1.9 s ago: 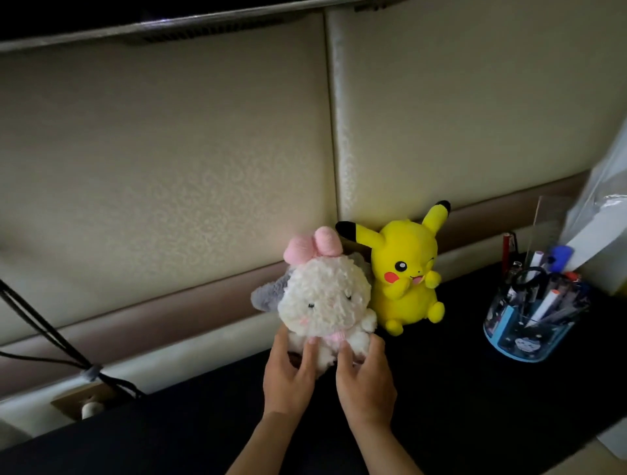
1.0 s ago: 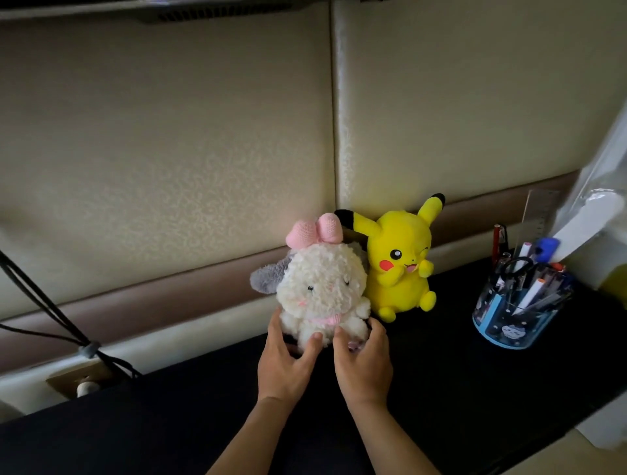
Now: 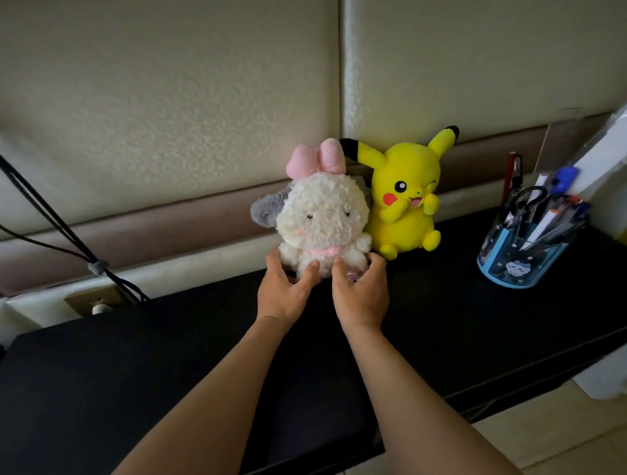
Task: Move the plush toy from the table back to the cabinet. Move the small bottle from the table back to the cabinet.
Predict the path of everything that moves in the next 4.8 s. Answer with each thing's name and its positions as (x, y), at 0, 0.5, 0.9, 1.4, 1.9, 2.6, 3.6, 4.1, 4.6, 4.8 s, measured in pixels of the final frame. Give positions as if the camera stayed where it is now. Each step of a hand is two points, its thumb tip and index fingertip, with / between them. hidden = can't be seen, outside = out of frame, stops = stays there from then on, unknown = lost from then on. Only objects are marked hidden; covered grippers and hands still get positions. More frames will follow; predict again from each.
left hand: (313, 262)/(287, 248) (294, 253)/(259, 236) (259, 206)/(234, 199) unknown
right hand: (339, 257)/(366, 252) (338, 247)/(366, 239) (304, 178)/(326, 168) unknown

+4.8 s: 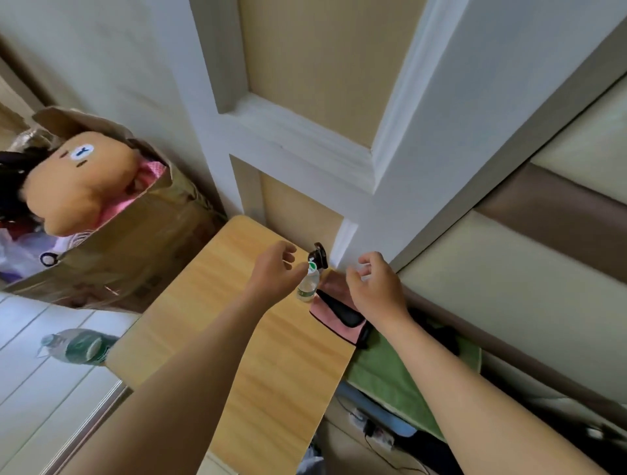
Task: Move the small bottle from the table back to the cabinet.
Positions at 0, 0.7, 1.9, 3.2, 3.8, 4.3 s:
small clear water bottle with green label: (310, 282) (314, 276) outside outside outside outside
left hand: (306, 261)/(295, 249) (311, 276)/(313, 267) outside outside outside outside
right hand: (352, 269)/(357, 261) (362, 298)/(366, 291) outside outside outside outside

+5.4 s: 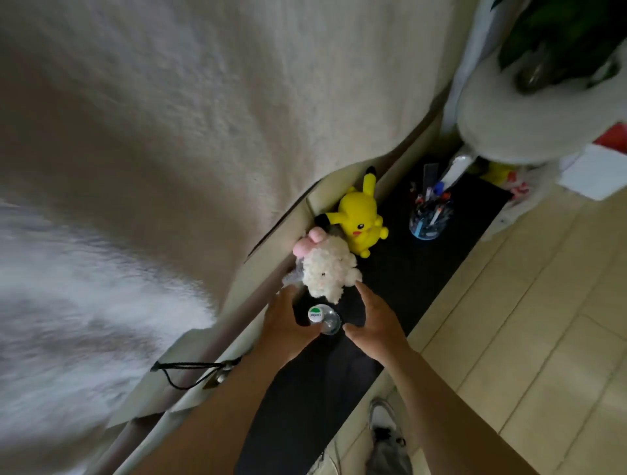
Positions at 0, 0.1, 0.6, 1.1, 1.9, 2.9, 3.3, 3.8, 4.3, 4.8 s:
left hand: (326, 321)/(299, 282) (316, 335)/(291, 290) outside unknown

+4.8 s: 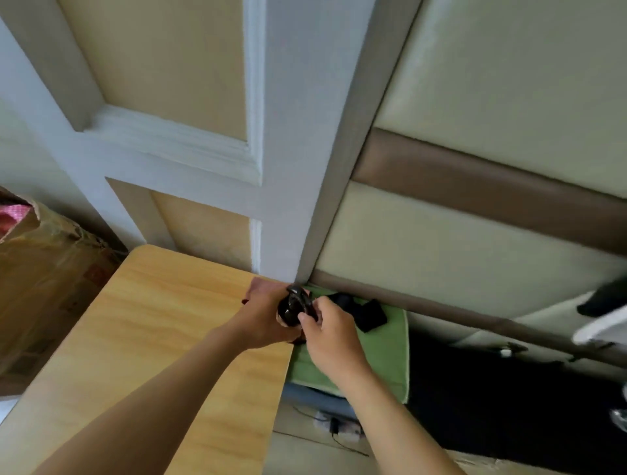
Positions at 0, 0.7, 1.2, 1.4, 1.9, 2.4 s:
small spray bottle with black trigger: (294, 308) outside (592, 412) (524, 391) (470, 388) (462, 392)
left hand: (300, 332)/(302, 313) outside (615, 443)/(613, 421) (540, 414)/(534, 382) (476, 398)/(478, 379) (471, 406)/(469, 377)
right hand: (302, 313)/(306, 322) outside outside (562, 409)/(565, 411) (491, 399)/(490, 395) (482, 406)/(483, 396)

